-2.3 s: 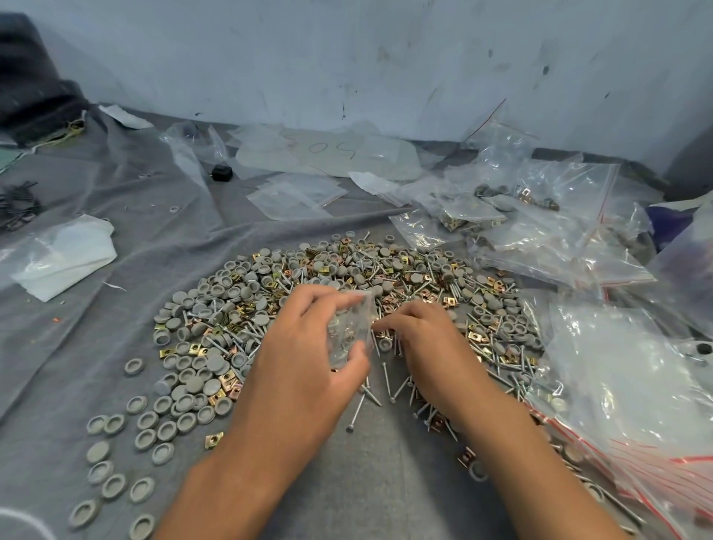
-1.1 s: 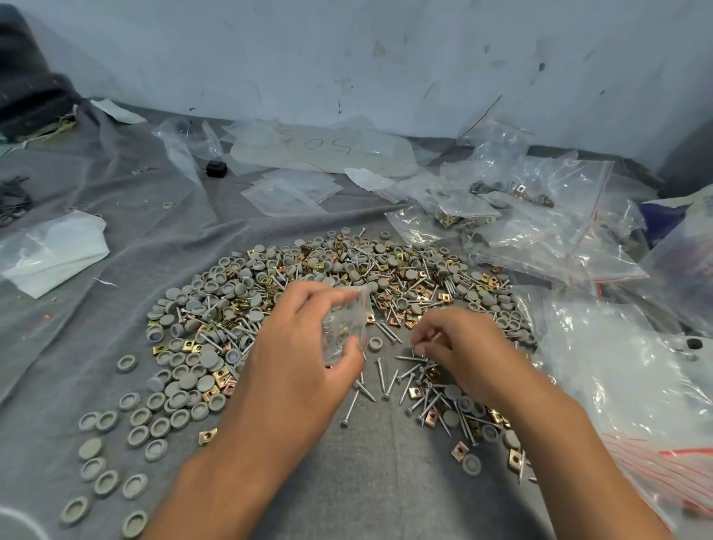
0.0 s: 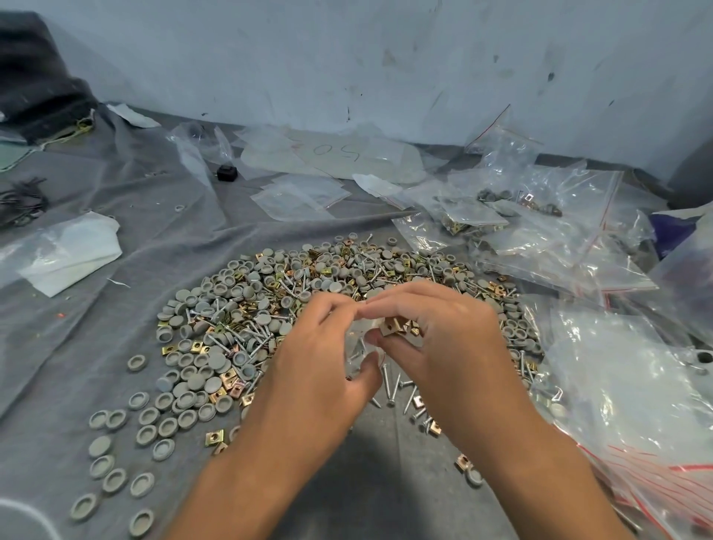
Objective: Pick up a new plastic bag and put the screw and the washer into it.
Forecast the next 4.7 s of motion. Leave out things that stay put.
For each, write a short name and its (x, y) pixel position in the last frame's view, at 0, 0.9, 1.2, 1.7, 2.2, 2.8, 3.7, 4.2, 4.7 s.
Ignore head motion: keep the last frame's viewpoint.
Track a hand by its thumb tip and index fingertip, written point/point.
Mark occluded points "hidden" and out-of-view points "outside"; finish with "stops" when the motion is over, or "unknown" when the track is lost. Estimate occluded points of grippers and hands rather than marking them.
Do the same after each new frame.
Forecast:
small clear zip bag with red seal: (361, 345) (369, 352) (368, 350) (367, 348) (364, 350) (375, 363) (379, 365) (365, 357) (363, 356)
left hand: (383, 357)/(378, 316) (383, 365)/(395, 315) (388, 361)/(395, 310) (388, 360)/(394, 309) (388, 360)/(396, 318) (390, 374)/(398, 327) (392, 372)/(404, 324) (389, 361)/(390, 323) (394, 362)/(389, 311)
right hand: (369, 339)/(356, 314) (365, 293)/(362, 284) (388, 298)/(387, 289) (402, 308)/(415, 289) (375, 353)/(376, 322) (328, 295)/(309, 276) (395, 312)/(390, 309) (376, 341)/(370, 333) (377, 335)/(377, 330)

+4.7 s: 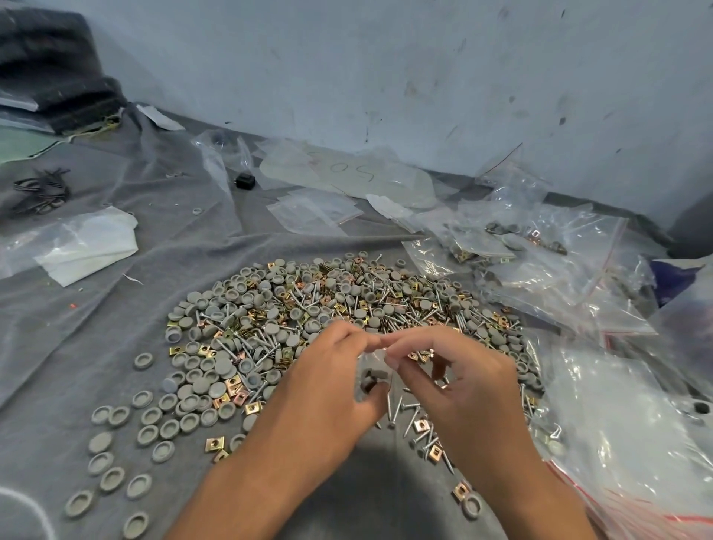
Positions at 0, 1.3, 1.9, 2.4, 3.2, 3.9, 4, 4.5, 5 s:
small clear zip bag with red seal: (372, 375) (367, 369) (393, 356) (394, 361) (387, 349) (385, 359) (384, 361) (387, 365) (388, 369)
left hand: (402, 384)/(400, 333) (387, 373)/(397, 337) (419, 375)/(413, 318) (396, 356)/(375, 302) (366, 333)/(346, 295) (386, 344)/(356, 299) (387, 346)/(357, 301) (387, 351)/(369, 306) (394, 356)/(369, 310)
right hand: (389, 357)/(389, 352) (374, 364)/(370, 347) (436, 329)/(426, 326) (445, 330)/(459, 302) (445, 330)/(457, 297) (420, 336)/(446, 305) (417, 336)/(442, 308) (402, 345)/(429, 308) (402, 349)/(425, 308)

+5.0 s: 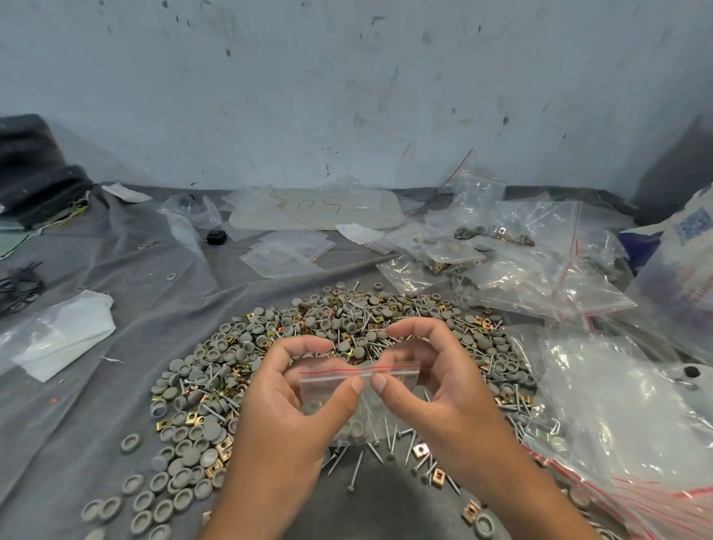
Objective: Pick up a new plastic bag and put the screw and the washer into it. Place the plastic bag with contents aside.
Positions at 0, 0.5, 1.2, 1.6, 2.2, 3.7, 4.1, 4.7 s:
small clear zip bag with red seal: (361, 405) (364, 404) (360, 398) (359, 403) (402, 338) hidden hidden hidden
small clear zip bag with red seal: hidden hidden hidden hidden hidden (389, 488) (344, 424) (346, 381)
left hand: (365, 391)/(336, 349) (358, 386)/(330, 354) (336, 365)/(310, 338) (347, 378)/(313, 339) (312, 352)/(300, 325) (380, 400)/(365, 369) (309, 359)/(278, 329) (376, 418)/(372, 387)
right hand: (371, 382)/(387, 336) (370, 375)/(389, 342) (404, 363)/(421, 324) (383, 370)/(396, 329) (413, 283)/(407, 278) (406, 426)/(385, 385) (413, 414)/(396, 375) (382, 378)/(399, 353)

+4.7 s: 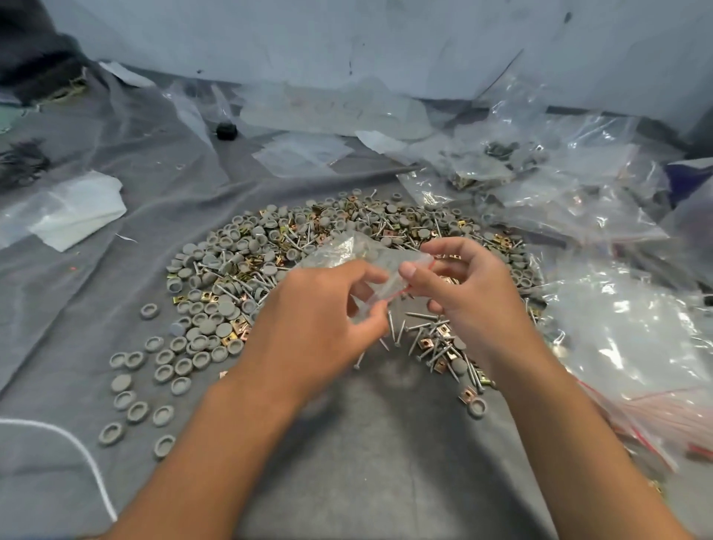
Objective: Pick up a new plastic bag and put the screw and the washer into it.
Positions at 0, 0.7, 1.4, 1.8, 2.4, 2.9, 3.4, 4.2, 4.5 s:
small clear zip bag with red seal: (362, 267) (356, 268) (371, 267) (373, 285) (373, 293) (361, 270) (372, 279) (357, 265) (362, 272)
silver screws: hidden hidden (393, 328) (414, 313) (378, 307) hidden hidden hidden hidden
silver screws: hidden hidden hidden hidden hidden (375, 327) (422, 249) hidden hidden
silver screws: hidden hidden hidden hidden hidden (355, 344) (355, 344) (360, 362) (396, 273)
left hand: (389, 303)/(388, 275) (335, 269)/(349, 261) (372, 285)/(374, 266) (392, 310)/(381, 257) (404, 315)/(394, 261) (374, 293)/(362, 232) (383, 305)/(375, 243) (370, 290)/(356, 224) (377, 301)/(365, 231)
right hand: (400, 265)/(418, 248) (382, 335)/(395, 318) (404, 330)/(404, 323) (423, 299)/(423, 310) (388, 295)/(382, 266) (379, 322)/(386, 315) (414, 260)/(411, 265) (360, 356)/(365, 357) (405, 283)/(405, 288)

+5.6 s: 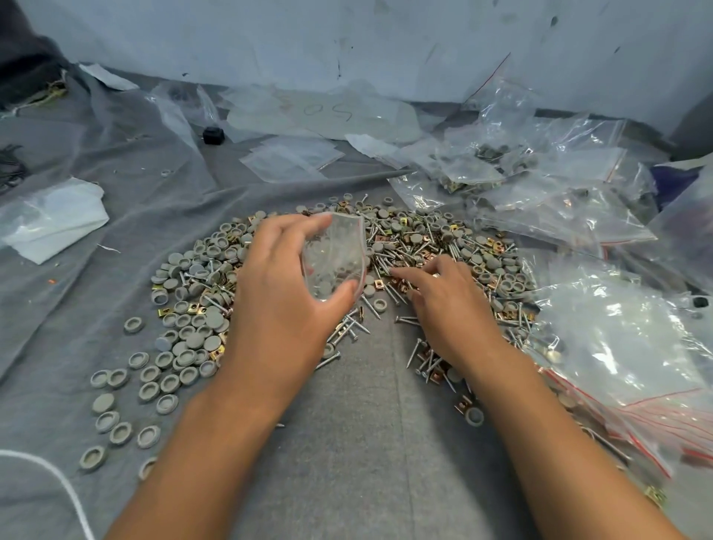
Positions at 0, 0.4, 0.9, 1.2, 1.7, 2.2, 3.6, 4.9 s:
small clear zip bag with red seal: (334, 258) (340, 265) (346, 267) (349, 269) (360, 280) (359, 282) (364, 281) (367, 284)
square brass washers: hidden hidden hidden (409, 292) (392, 260) hidden hidden hidden
left hand: (354, 285)/(330, 217) (366, 291)/(339, 222) (368, 295)/(348, 227) (371, 297)/(349, 228) (379, 308)/(360, 237) (385, 310)/(367, 239) stops
right hand: (409, 288)/(395, 261) (409, 293)/(411, 285) (416, 276)/(411, 269) (403, 295)/(394, 275) (401, 254)/(398, 250) (380, 274)/(384, 264) (445, 324)/(444, 330) (433, 356)/(448, 343)

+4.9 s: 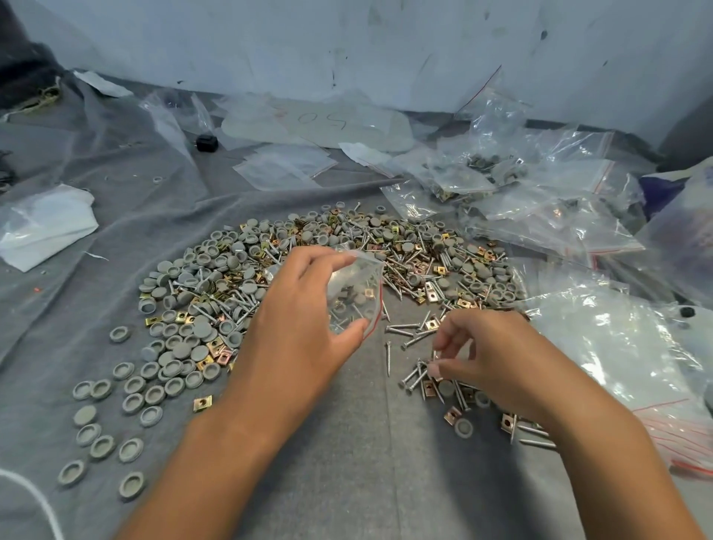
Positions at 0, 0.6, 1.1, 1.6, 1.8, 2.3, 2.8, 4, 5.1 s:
square brass washers: hidden hidden hidden hidden (447, 380) (401, 276) hidden hidden hidden
right hand: (423, 366)/(438, 353) (432, 339)/(431, 332) (420, 389)/(425, 356) (426, 370)/(435, 370) (431, 393)/(436, 386) (388, 285)/(387, 266) (471, 270)/(465, 288) (439, 393)/(434, 387) (462, 376)/(462, 367)

